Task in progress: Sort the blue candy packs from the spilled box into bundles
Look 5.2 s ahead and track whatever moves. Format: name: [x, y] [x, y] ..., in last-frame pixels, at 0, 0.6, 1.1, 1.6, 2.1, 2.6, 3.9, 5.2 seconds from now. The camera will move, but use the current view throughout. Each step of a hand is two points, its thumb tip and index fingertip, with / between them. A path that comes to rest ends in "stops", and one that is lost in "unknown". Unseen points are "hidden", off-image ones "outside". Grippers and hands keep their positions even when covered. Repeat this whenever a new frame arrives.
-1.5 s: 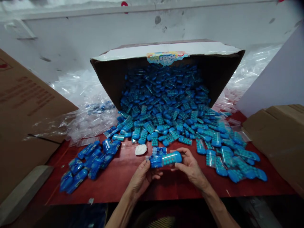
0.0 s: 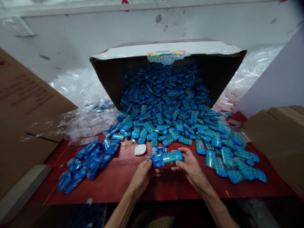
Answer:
blue candy container with clear cap: [172, 157] [173, 149] [174, 147] [173, 148] [173, 149] [174, 150] [173, 153] [173, 154]
blue printed label sleeve: [157, 161] [159, 151] [160, 150] [159, 152] [159, 152] stops
left hand: [153, 161]/[156, 165] [157, 148]/[159, 150] [156, 148]/[159, 152] [156, 149]/[159, 152] [156, 150]/[159, 153] [156, 151]/[159, 154] [155, 153]/[160, 155] [155, 154]/[159, 154]
right hand: [177, 161]/[180, 151] [178, 154]/[180, 144] [179, 151]/[183, 142] [177, 153]/[181, 144] [177, 154]/[182, 145] [177, 156]/[182, 147] [176, 159]/[181, 149] [177, 160]/[182, 150]

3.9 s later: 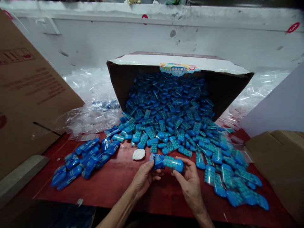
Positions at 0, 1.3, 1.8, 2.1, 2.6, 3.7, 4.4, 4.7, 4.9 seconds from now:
blue candy container with clear cap: [173, 163] [173, 165] [176, 164] [184, 171] [186, 169] [178, 166] [173, 168] [173, 170] [173, 172]
blue printed label sleeve: [159, 161] [158, 163] [158, 164] [162, 168] [165, 172] [158, 166] [158, 164] [159, 165] [159, 167]
left hand: [154, 161]/[159, 163] [154, 161]/[158, 162] [155, 163]/[158, 162] [158, 168]/[160, 167] [162, 169]/[163, 169] [154, 162]/[157, 169] [154, 164]/[157, 167] stops
right hand: [175, 170]/[181, 160] [177, 171]/[182, 161] [180, 170]/[183, 161] [182, 168]/[182, 159] [169, 171]/[170, 172] [179, 169]/[177, 159] [173, 171]/[169, 158] [171, 172]/[169, 161] [171, 175]/[169, 165]

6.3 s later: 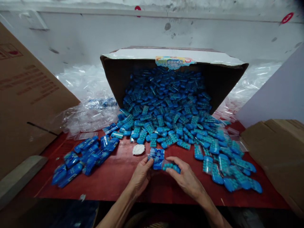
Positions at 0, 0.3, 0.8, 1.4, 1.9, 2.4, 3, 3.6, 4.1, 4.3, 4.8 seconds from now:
blue candy container with clear cap: [171, 167] [171, 167] [171, 168] [171, 168] [169, 169] [168, 180] [176, 165] [174, 168] [171, 171] [170, 169] [162, 175]
blue printed label sleeve: [158, 163] [157, 162] [158, 164] [158, 164] [158, 164] [160, 164] [160, 165] [159, 163] [160, 166] [161, 167] [161, 170]
left hand: [154, 158]/[157, 158] [153, 157]/[158, 160] [154, 159]/[156, 159] [154, 161]/[157, 159] [156, 161]/[158, 163] [156, 161]/[158, 163] [156, 162]/[158, 162] [156, 161]/[158, 161] [156, 161]/[157, 163] [158, 162]/[158, 162] [160, 162]/[162, 161]
right hand: [169, 170]/[166, 160] [169, 169]/[166, 161] [169, 170]/[166, 162] [169, 170]/[165, 162] [168, 172]/[165, 161] [167, 183]/[163, 164] [174, 165]/[172, 157] [173, 169]/[170, 160] [170, 174]/[166, 164] [170, 172]/[168, 164] [168, 177]/[165, 164]

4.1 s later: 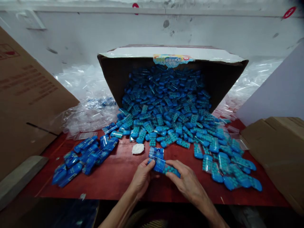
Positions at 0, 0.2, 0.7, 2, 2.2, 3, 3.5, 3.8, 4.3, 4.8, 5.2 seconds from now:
blue candy container with clear cap: [171, 170] [169, 168] [161, 174] [139, 156] [86, 146] [65, 145] stops
blue printed label sleeve: [159, 165] [161, 166] [160, 169] [138, 154] [84, 146] [65, 145] stops
blue candy container with clear cap: [198, 150] [198, 150] [198, 150] [198, 150] [198, 150] [198, 150] [198, 150] [198, 150] [198, 147] [186, 153] [189, 155]
blue printed label sleeve: hidden hidden hidden [156, 153] [156, 153] [157, 155] [159, 156] [161, 158] [161, 161] [161, 163] [162, 165]
left hand: [155, 161]/[157, 162] [157, 161]/[158, 162] [159, 161]/[161, 160] [134, 155]/[140, 152] [88, 149]/[104, 141] [154, 156]/[154, 154] [159, 154]/[159, 155] [161, 156]/[161, 158] [160, 158]/[159, 162] [157, 159]/[158, 166] [158, 160]/[157, 167]
right hand: [169, 173]/[165, 163] [169, 171]/[167, 163] [167, 176]/[164, 163] [162, 172]/[160, 159] [164, 162]/[161, 156] [161, 154]/[160, 156] [162, 155]/[160, 150] [163, 154]/[162, 158] [192, 149]/[196, 146] [179, 156]/[181, 147] [164, 158]/[164, 151]

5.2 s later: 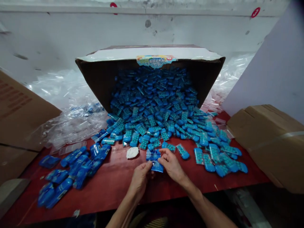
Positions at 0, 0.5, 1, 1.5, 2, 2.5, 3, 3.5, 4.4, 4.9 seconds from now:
blue candy container with clear cap: [183, 152] [180, 151] [169, 164] [166, 166] [166, 168] [166, 167] [167, 166] [166, 165] [176, 159] [176, 159]
blue printed label sleeve: [157, 166] [152, 163] [153, 162] [153, 164] [152, 166] [153, 165] [152, 166] [152, 165] [157, 169] [154, 156]
left hand: [153, 162]/[153, 169] [148, 161]/[148, 167] [148, 160]/[149, 165] [147, 160]/[150, 166] [147, 161]/[150, 167] [148, 162]/[151, 167] [147, 161]/[150, 168] [148, 163]/[150, 167] [153, 165]/[155, 167] [151, 152]/[154, 155]
right hand: [159, 158]/[158, 152] [182, 156]/[181, 147] [172, 170]/[164, 160] [173, 172]/[163, 162] [173, 174]/[162, 164] [173, 172]/[162, 163] [173, 171]/[164, 161] [171, 171]/[162, 161] [156, 162]/[156, 153] [162, 153]/[159, 146]

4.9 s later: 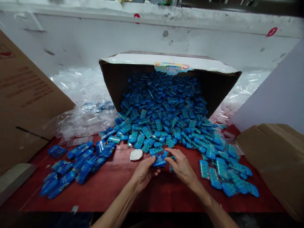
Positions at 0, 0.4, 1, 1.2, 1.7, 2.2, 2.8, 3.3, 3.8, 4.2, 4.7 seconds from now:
blue candy container with clear cap: [172, 167] [176, 168] [166, 155] [168, 156] [167, 160] [167, 163] [163, 168] [157, 168] stops
blue printed label sleeve: [160, 161] [157, 157] [156, 158] [156, 158] [155, 161] [155, 162] [155, 164] [155, 164] [156, 166] stops
left hand: [156, 156]/[159, 160] [152, 153]/[155, 159] [152, 153]/[157, 160] [151, 153]/[156, 160] [150, 155]/[155, 161] [149, 157]/[155, 163] [153, 161]/[155, 156] [152, 162]/[157, 161] [157, 171]/[163, 170] [157, 169]/[163, 171] [158, 176]/[164, 174]
right hand: [168, 159]/[165, 151] [180, 169]/[174, 164] [171, 161]/[164, 154] [171, 162]/[164, 155] [171, 166]/[164, 157] [171, 169]/[163, 162] [164, 174]/[163, 166] [162, 177]/[160, 161] [161, 184]/[158, 159] [159, 182]/[157, 161] [159, 183]/[157, 163]

